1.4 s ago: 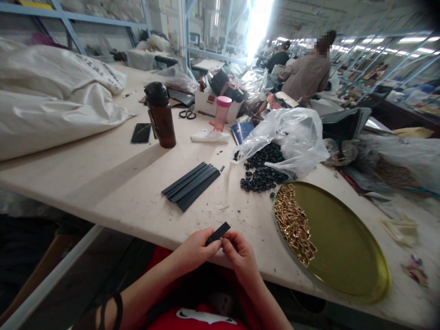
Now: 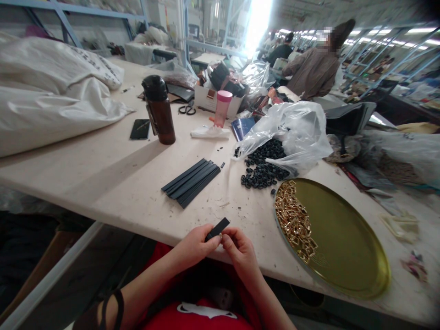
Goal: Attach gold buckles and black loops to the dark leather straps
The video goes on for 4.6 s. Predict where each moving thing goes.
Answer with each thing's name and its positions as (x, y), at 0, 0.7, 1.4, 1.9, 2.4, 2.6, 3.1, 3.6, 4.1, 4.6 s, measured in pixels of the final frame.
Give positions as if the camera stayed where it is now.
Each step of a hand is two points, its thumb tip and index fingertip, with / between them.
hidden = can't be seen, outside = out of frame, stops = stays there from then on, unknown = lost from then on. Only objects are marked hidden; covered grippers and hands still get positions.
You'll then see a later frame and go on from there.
gold buckle: (221, 236) (221, 236) (221, 236) (221, 236) (221, 236) (221, 236) (221, 234) (222, 233) (229, 228) (229, 232)
left hand: (219, 238)/(222, 239) (219, 238)/(221, 240) (220, 237)/(222, 239) (219, 238)/(221, 241) (219, 237)/(221, 240) (219, 237)/(219, 241) (219, 234)/(217, 240) (219, 234)/(220, 238) (213, 231)/(214, 241) (219, 241)/(220, 251)
right hand: (224, 236)/(220, 235) (224, 237)/(220, 235) (224, 237)/(221, 235) (224, 237)/(220, 236) (224, 237)/(221, 235) (224, 238)/(222, 235) (225, 236)/(223, 233) (226, 236)/(225, 229) (231, 228)/(231, 226) (231, 230)/(222, 224)

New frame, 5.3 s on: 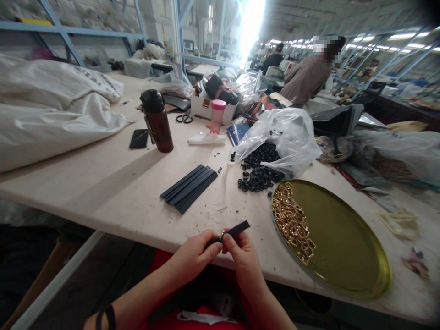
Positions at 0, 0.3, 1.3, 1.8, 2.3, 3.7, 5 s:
dark leather strap: (230, 234) (230, 232) (221, 234) (224, 240) (222, 238) (222, 241) (222, 242)
gold buckle: (223, 236) (219, 238) (214, 241) (215, 246) (215, 246) (214, 249) (213, 249)
left hand: (220, 245)/(219, 252) (225, 242)/(221, 252) (218, 244)/(211, 254) (220, 248)/(213, 260) (220, 247)/(215, 259) (221, 252)/(218, 263) (221, 252)/(219, 264)
right hand: (228, 233)/(227, 232) (227, 235)/(222, 242) (214, 246)/(212, 239) (214, 247)/(213, 245) (218, 249)/(214, 243) (218, 251)/(216, 247) (218, 249)/(216, 246)

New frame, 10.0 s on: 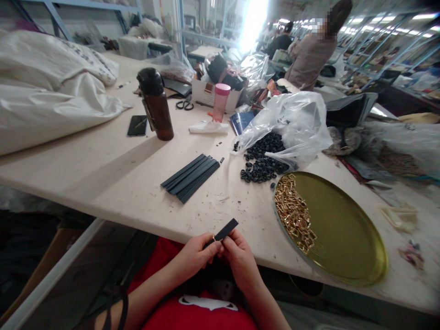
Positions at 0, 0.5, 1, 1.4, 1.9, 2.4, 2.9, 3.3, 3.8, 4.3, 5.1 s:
right hand: (222, 236)/(221, 237) (222, 236)/(221, 237) (223, 236)/(221, 237) (222, 236)/(221, 236) (222, 236)/(221, 237) (223, 234)/(220, 235) (229, 227)/(225, 233) (226, 230)/(223, 235) (221, 236)/(222, 236) stops

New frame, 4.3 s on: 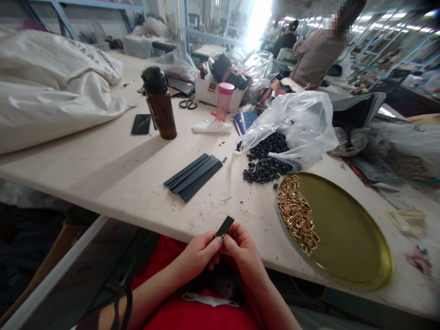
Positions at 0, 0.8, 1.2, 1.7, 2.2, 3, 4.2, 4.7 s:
dark leather strap: (223, 228) (225, 228) (226, 229) (227, 232) (228, 242) (228, 229) (232, 226) (230, 222)
gold buckle: (221, 237) (222, 236) (222, 236) (221, 238) (220, 241) (219, 227) (224, 228) (221, 223)
left hand: (224, 237)/(222, 252) (226, 237)/(221, 254) (225, 237)/(220, 255) (226, 238)/(222, 257) (228, 243)/(221, 261) (224, 233)/(223, 247) (227, 233)/(228, 248) (223, 231)/(225, 242)
right hand: (223, 234)/(224, 233) (224, 234)/(227, 235) (224, 234)/(227, 235) (225, 239)/(227, 239) (229, 244)/(229, 249) (226, 232)/(227, 232) (231, 231)/(228, 229) (229, 225)/(227, 228)

